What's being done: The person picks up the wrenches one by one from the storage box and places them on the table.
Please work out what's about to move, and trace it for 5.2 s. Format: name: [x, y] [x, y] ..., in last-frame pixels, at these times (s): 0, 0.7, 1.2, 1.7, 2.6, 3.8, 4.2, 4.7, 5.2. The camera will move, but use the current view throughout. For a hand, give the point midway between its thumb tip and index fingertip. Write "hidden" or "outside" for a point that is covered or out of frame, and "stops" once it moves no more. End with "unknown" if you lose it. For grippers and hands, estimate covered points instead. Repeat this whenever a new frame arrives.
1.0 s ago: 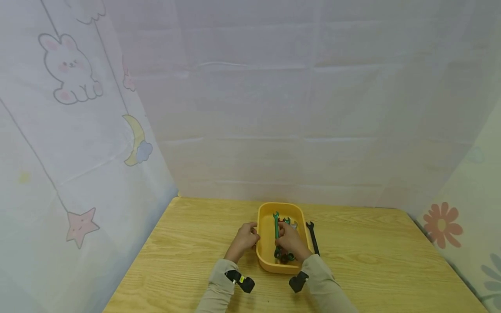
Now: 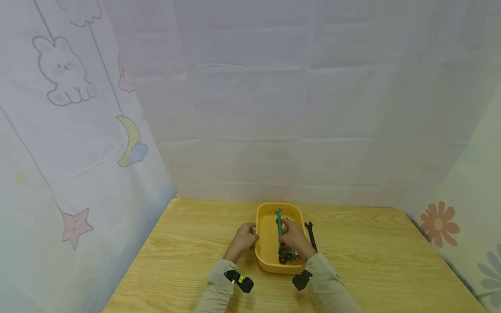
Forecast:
green combination wrench: [280, 231] [284, 230] [287, 228] [288, 227] [295, 226] [301, 225] [303, 225] [307, 226] [310, 226]
right hand: [284, 230] [288, 227] [291, 226] [292, 227] [298, 225] [305, 223] [307, 223] [313, 224] [315, 225]

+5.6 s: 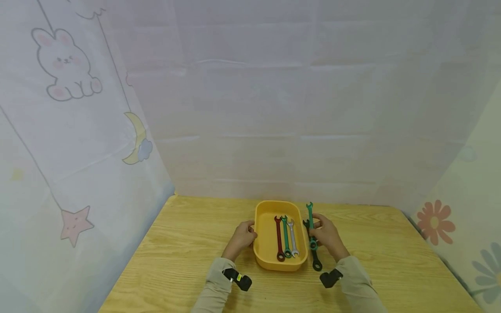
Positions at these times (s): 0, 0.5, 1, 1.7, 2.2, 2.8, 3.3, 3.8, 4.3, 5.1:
green combination wrench: [312, 226] [315, 227] [318, 229] [320, 233] [321, 235] [321, 237] stops
right hand: [316, 223] [321, 224] [324, 227] [325, 231] [326, 235] [326, 236] [325, 238] [326, 239] [327, 242] [328, 244]

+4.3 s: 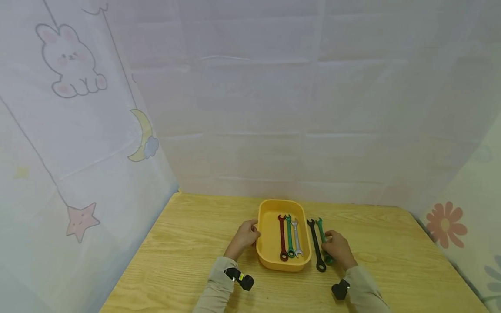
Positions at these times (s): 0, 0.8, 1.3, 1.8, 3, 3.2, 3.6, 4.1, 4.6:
right hand: [331, 243] [332, 245] [331, 246] [332, 246] [331, 236] [331, 234] [330, 231] [328, 228] [326, 226]

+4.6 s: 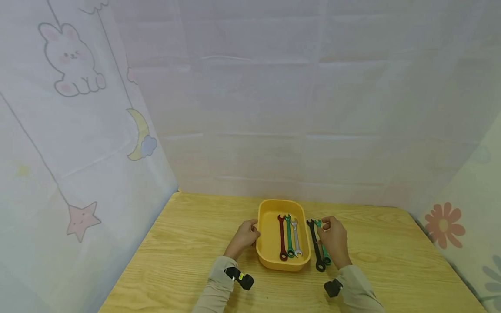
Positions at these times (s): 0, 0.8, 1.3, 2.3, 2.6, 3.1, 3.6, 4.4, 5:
right hand: [326, 226] [324, 224] [321, 223] [312, 224] [309, 224] [304, 225] [301, 226] [297, 226] [293, 227]

